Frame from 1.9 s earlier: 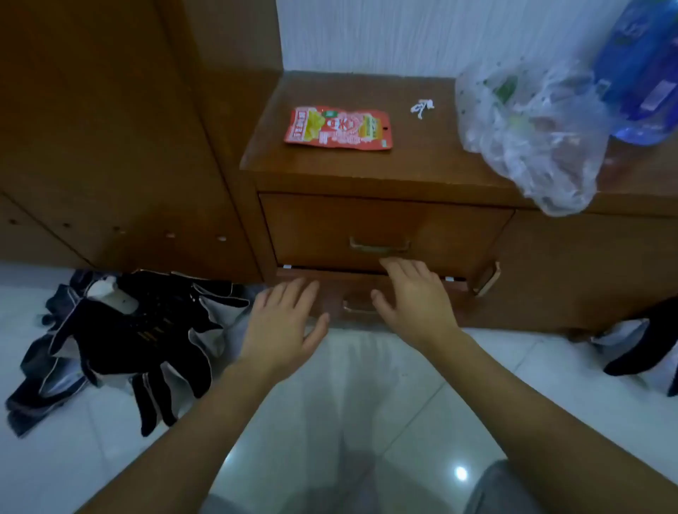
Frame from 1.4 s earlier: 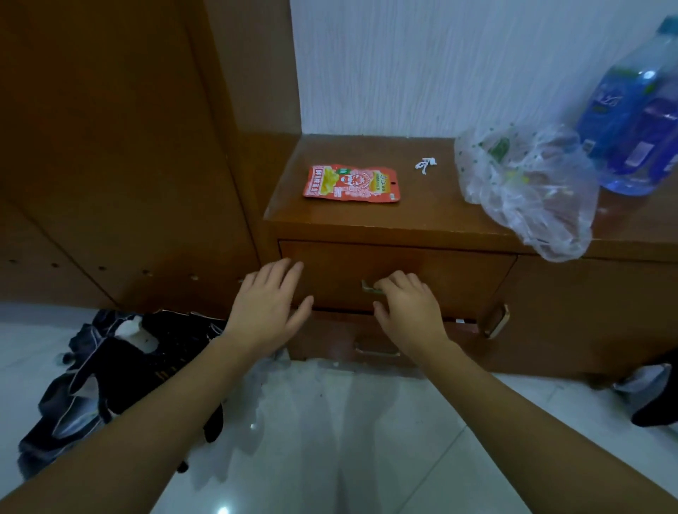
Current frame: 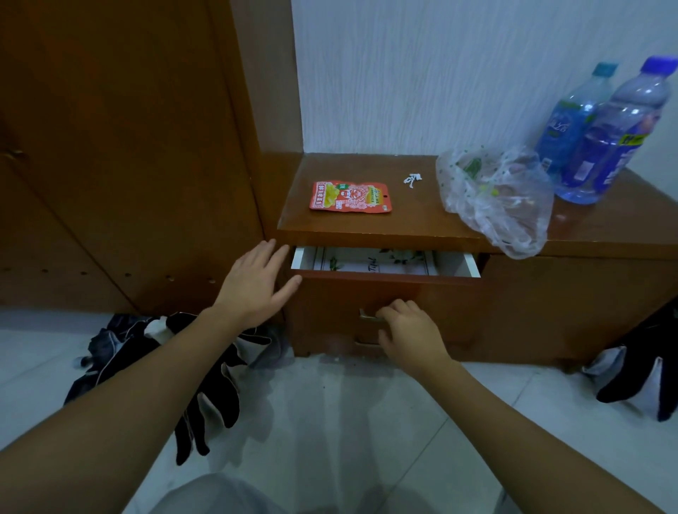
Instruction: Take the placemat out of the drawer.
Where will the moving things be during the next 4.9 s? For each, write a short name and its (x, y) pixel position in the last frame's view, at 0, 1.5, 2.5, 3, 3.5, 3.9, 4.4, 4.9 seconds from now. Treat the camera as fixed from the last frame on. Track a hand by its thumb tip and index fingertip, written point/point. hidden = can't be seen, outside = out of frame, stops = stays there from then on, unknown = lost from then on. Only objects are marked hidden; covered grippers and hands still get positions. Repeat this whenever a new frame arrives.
wooden drawer with metal handle: (386, 297) (385, 346) stops
white floral 'Beautiful' placemat: (373, 262) (373, 262) (373, 262) (373, 262) (375, 323) stops
left hand: (299, 274)/(284, 245) (324, 303)/(310, 277) (343, 308)/(330, 287) (342, 310)/(330, 290) stops
right hand: (382, 326)/(376, 313) (375, 293)/(375, 276) (421, 337)/(435, 324) (415, 355)/(438, 325) (417, 355)/(438, 321) (417, 361)/(438, 324) (412, 359)/(439, 321) (418, 336)/(426, 319)

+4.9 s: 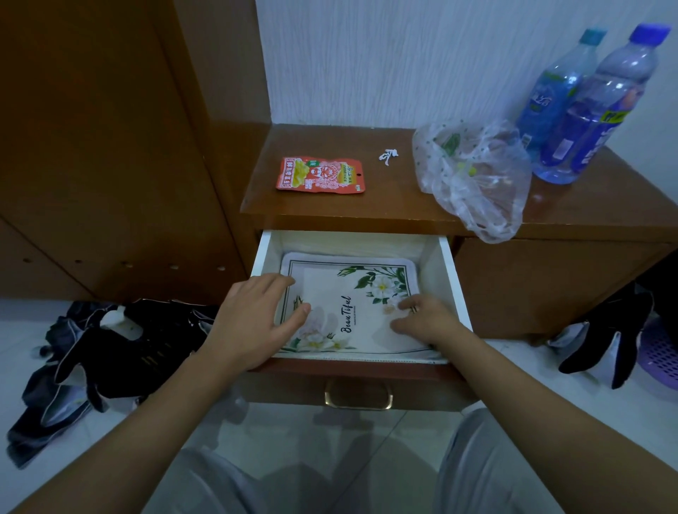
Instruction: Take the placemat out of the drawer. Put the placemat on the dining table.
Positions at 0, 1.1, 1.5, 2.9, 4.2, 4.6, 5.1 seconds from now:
white floral 'Beautiful' placemat: (347, 309) (359, 270) (371, 270) outside hidden hidden hidden
left hand: (306, 304)/(294, 281) (303, 294)/(293, 271) (298, 282)/(289, 262) outside unknown
right hand: (390, 323)/(399, 304) (422, 262)/(423, 228) (442, 267)/(447, 229) outside unknown

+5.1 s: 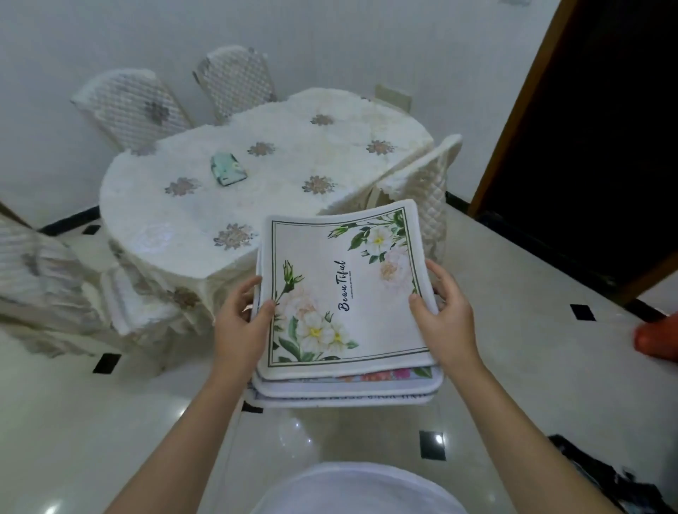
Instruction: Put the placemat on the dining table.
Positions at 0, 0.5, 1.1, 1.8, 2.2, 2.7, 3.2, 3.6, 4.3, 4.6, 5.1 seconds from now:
white floral 'Beautiful' placemat: (344, 288) (182, 348) outside outside outside (49, 183) (90, 170) (120, 175) (190, 205) (213, 198) (239, 201)
stack of colorful rose-patterned placemats: (352, 385) (244, 431) (71, 491) outside outside (82, 265) (108, 246) (126, 246) (173, 267) (196, 260) (217, 260)
left hand: (271, 302)/(261, 277) (95, 412)/(69, 391) outside outside outside (5, 189)/(2, 173) (48, 171)/(44, 155) (78, 176)/(77, 162) (168, 192)/(175, 181) (192, 183)/(199, 173) (209, 190)/(216, 180)
right hand: (412, 297)/(425, 262) (253, 317)/(245, 281) (36, 367)/(20, 329) outside outside (94, 188)/(100, 166) (134, 179)/(141, 159) (160, 185)/(168, 167) (207, 228)/(225, 216) (228, 222)/(246, 211) (254, 227)/(274, 217)

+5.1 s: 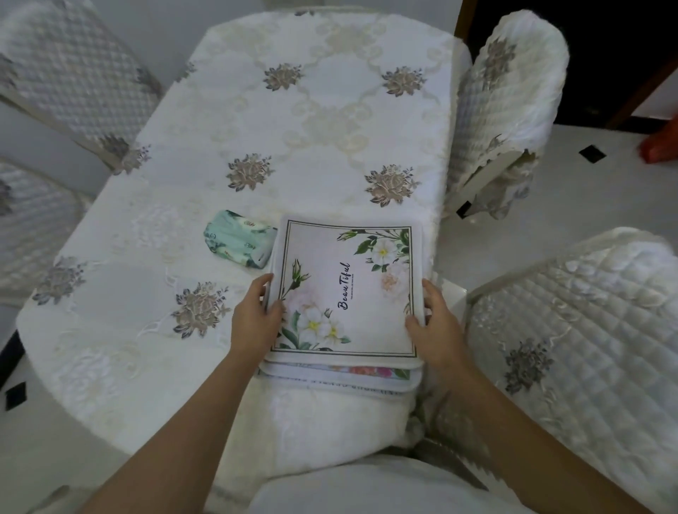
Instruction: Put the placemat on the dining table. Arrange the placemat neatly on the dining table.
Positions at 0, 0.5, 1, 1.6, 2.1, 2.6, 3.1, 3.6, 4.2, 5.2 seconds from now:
white floral 'Beautiful' placemat: (345, 288) (346, 293) (344, 297) (315, 295) (280, 316) (206, 343) (131, 381) (136, 381) (85, 409) hidden
stack of colorful rose-patterned placemats: (343, 375) (339, 382) (365, 283) stops
left hand: (278, 299)/(274, 275) (282, 303)/(272, 280) (277, 310)/(270, 302) (235, 313)/(226, 312) (193, 349)/(185, 347) (133, 374)/(123, 375) (65, 410)/(56, 410) (64, 432)/(61, 408) outside unknown
right hand: (407, 315)/(420, 281) (405, 338)/(411, 300) (409, 333)/(419, 308) (400, 320)/(400, 310) (369, 317)/(373, 314) (291, 325)/(294, 326) (207, 367)/(204, 367) (213, 385)/(216, 376) (167, 392)/(163, 387) outside

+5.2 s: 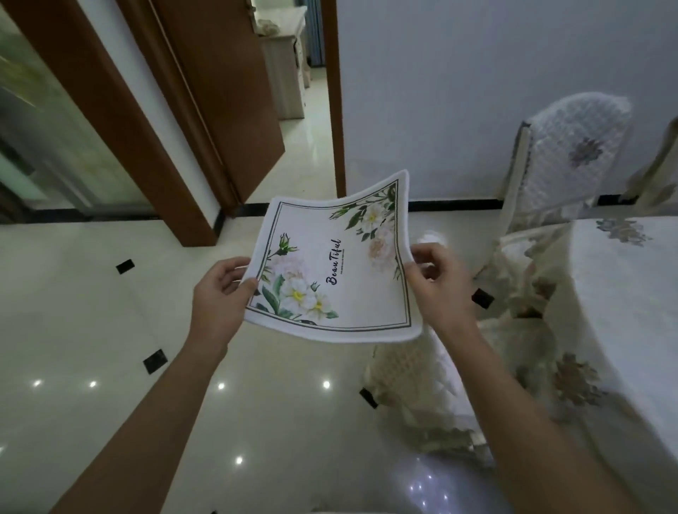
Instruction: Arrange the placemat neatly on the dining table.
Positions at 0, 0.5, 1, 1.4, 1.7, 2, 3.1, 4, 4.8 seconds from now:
white floral 'Beautiful' placemat: (336, 264) (286, 244) (314, 180) (386, 145) (455, 141) (499, 132) outside outside outside
left hand: (255, 281)/(251, 261) (231, 265)/(226, 252) (270, 180)/(269, 172) (355, 136)/(358, 127) (431, 122)/(436, 116) (478, 113)/(484, 106) outside outside (664, 220)/(667, 220)
right hand: (406, 260)/(405, 253) (337, 237)/(336, 231) (359, 182)/(359, 174) (423, 158)/(427, 151) (484, 166)/(493, 164) (527, 156)/(534, 151) outside outside outside

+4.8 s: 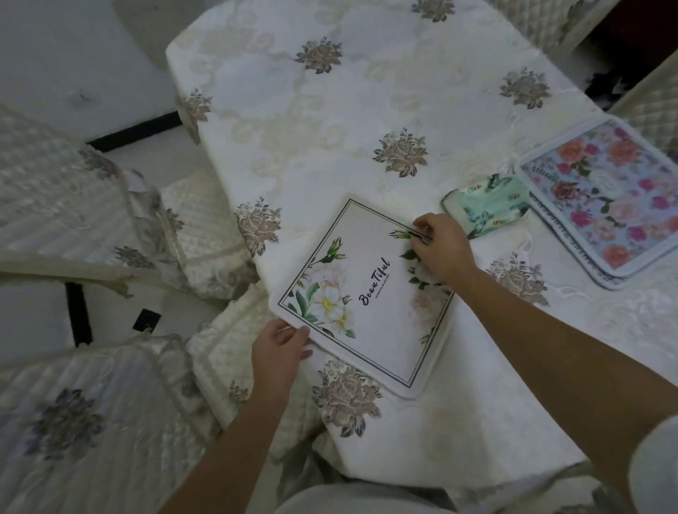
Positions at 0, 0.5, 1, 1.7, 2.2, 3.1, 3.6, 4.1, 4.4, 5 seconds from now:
white floral 'Beautiful' placemat: (372, 288) (367, 286) (370, 300) (368, 305) (371, 298) (372, 298) (371, 298) (371, 299) (368, 301) (362, 304)
left hand: (304, 331)/(299, 323) (289, 293)/(281, 276) (330, 237)/(336, 222) (318, 292)/(324, 264) (356, 264)/(364, 248) (393, 263)/(410, 245) (372, 244)/(388, 229) (330, 274)/(340, 252) (296, 295)/(310, 269) (284, 340)/(299, 313)
right hand: (414, 240)/(416, 226) (436, 256)/(441, 253) (417, 361)/(430, 364) (383, 367)/(415, 343) (404, 326)/(429, 308) (403, 288)/(431, 269) (425, 320)/(454, 298) (401, 352)/(430, 330) (375, 377)/(402, 355) (307, 369)/(328, 338)

